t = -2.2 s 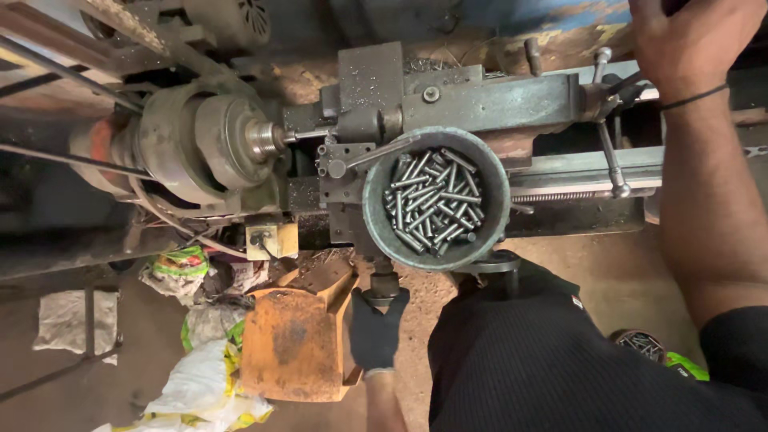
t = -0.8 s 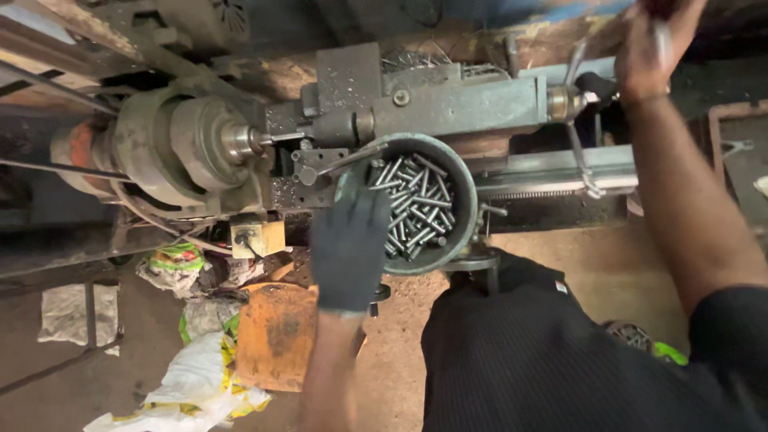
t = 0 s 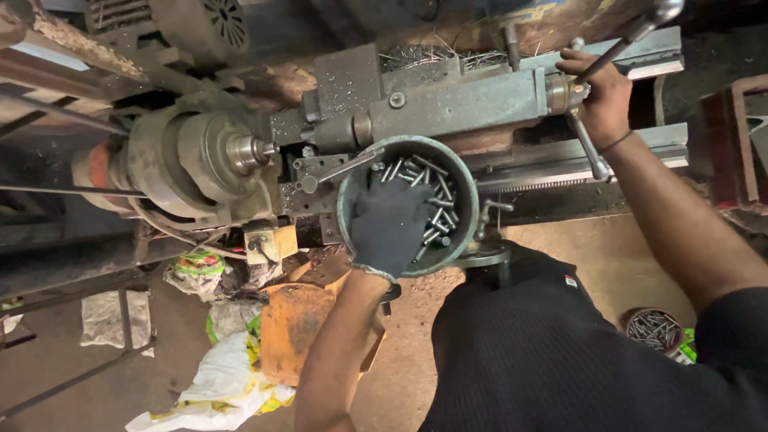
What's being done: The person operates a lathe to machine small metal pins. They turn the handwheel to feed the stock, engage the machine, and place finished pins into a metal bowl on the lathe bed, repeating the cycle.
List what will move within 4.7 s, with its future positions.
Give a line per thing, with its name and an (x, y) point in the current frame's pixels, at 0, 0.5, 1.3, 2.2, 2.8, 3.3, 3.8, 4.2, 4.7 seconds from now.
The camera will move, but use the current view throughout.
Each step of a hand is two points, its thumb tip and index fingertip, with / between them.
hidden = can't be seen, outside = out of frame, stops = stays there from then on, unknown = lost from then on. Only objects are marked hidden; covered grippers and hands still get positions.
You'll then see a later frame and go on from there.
left hand: (428, 207)/(430, 190) (282, 137)/(284, 122) (280, 147)/(289, 132) (395, 295)/(398, 298) (389, 293)/(358, 277) (387, 282)/(371, 281) (337, 290)/(336, 287) (379, 231)/(388, 211) (367, 211)/(361, 207)
right hand: (551, 91)/(560, 65) (561, 98)/(563, 70) (639, 124)/(618, 127) (587, 115)/(569, 152) (578, 121)/(566, 151) (562, 132)/(573, 153) unknown

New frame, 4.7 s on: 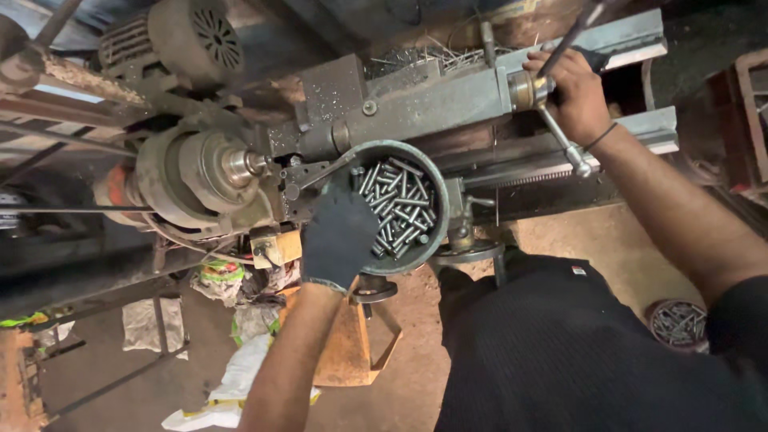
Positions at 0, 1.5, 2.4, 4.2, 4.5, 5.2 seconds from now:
spoked tailstock feed wheel: (536, 89) (549, 88) (555, 83) (548, 81) (546, 85) (540, 86)
left hand: (353, 214)/(347, 210) (286, 159)/(290, 150) (363, 290)/(376, 294) (342, 300)/(353, 300) (318, 286)/(306, 283) (375, 185)/(366, 185)
right hand: (535, 90)/(523, 62) (656, 112)/(636, 127) (570, 111)/(561, 143) (530, 59)/(543, 36) (585, 15)/outside (546, 70)/(541, 61)

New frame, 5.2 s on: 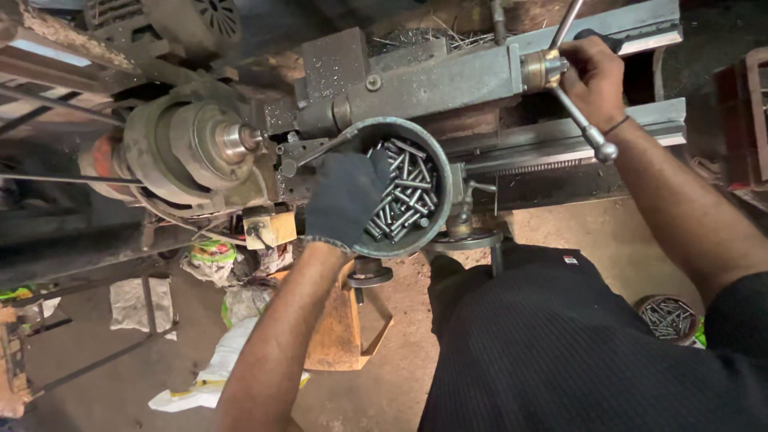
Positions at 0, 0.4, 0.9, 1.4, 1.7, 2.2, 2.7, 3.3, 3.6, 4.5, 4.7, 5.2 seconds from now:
steel pin: hidden hidden (335, 187) (322, 202) (327, 206) (307, 194) (243, 138) hidden hidden (278, 131) stops
steel pin: hidden hidden (350, 180) (327, 184) (334, 184) (318, 222) hidden hidden hidden hidden hidden hidden
left hand: (376, 166)/(365, 165) (354, 173)/(351, 176) (344, 197)/(341, 178) (348, 192)/(347, 178) (338, 192)/(347, 176) (304, 198)/(314, 183) (248, 153)/(250, 139) (270, 136)/(282, 120) (269, 137)/(280, 126) (264, 201)/(259, 191) (311, 258)/(316, 254) (390, 280)/(391, 290)
right hand: (558, 53)/(553, 42) (559, 61)/(554, 50) (556, 70)/(556, 61) (558, 71)/(559, 70) (557, 73)/(559, 69) (560, 73)/(558, 70) (555, 71)/(557, 69) (558, 84)/(560, 78) (553, 95)/(561, 87) (560, 98)/(570, 75) (541, 86)/(540, 98) (552, 93)/(553, 119)

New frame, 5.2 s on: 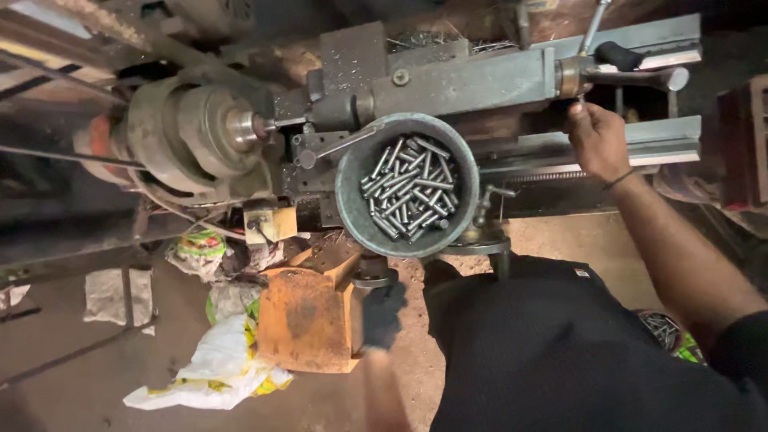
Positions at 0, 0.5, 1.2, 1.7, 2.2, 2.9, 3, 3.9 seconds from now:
left hand: (392, 282)/(392, 293) (373, 288)/(363, 286) (377, 301)/(379, 297) (361, 297)/(360, 284) (276, 243)/(265, 229) (288, 132)/(302, 118) (287, 132)/(300, 120) (345, 266)/(375, 269)
right hand: (573, 103)/(569, 129) (575, 104)/(570, 128) (557, 110)/(577, 128) (550, 89)/(573, 100) (641, 11)/outside (585, 94)/(575, 85) (641, 95)/(614, 122) (587, 123)/(589, 150)

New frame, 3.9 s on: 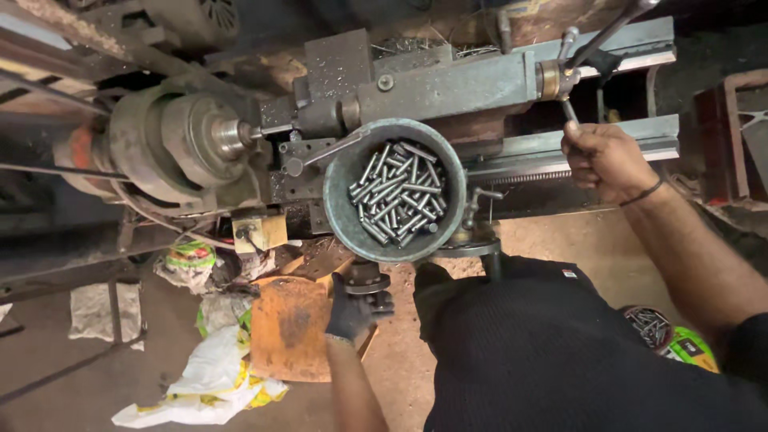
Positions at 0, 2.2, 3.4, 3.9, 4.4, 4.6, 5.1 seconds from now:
left hand: (337, 272)/(367, 275) (349, 248)/(339, 236) (394, 164)/(372, 165) (412, 160)/(400, 139) (422, 162)/(401, 154) (416, 162)/(407, 159) (393, 173)/(389, 163)
right hand: (570, 124)/(573, 150) (617, 25)/outside (573, 84)/(569, 65) (571, 83)/(564, 64) stops

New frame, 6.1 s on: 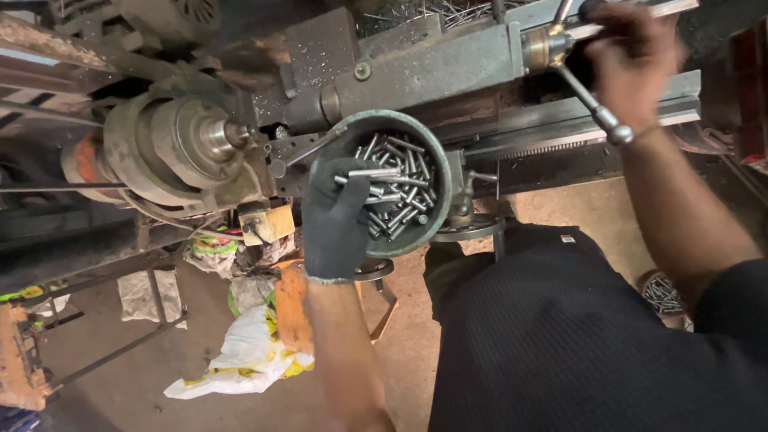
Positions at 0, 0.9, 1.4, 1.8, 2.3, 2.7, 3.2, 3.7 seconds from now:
handful of steel pins: (370, 176) (398, 193) (394, 184) (396, 205) (229, 167) hidden hidden hidden
left hand: (366, 176)/(367, 166) (372, 190)/(377, 167) (365, 185)/(383, 153) (368, 176)/(372, 157) (237, 160)/(230, 142) (258, 126)/(268, 110) (263, 132)/(274, 114) (263, 127)/(276, 116)
right hand: (611, 44)/(618, 19) (426, 207)/(420, 189) (419, 194)/(420, 180) (455, 224)/(454, 199) (646, 87)/(658, 82) (632, 57)/(630, 55) (581, 54)/(578, 3) outside

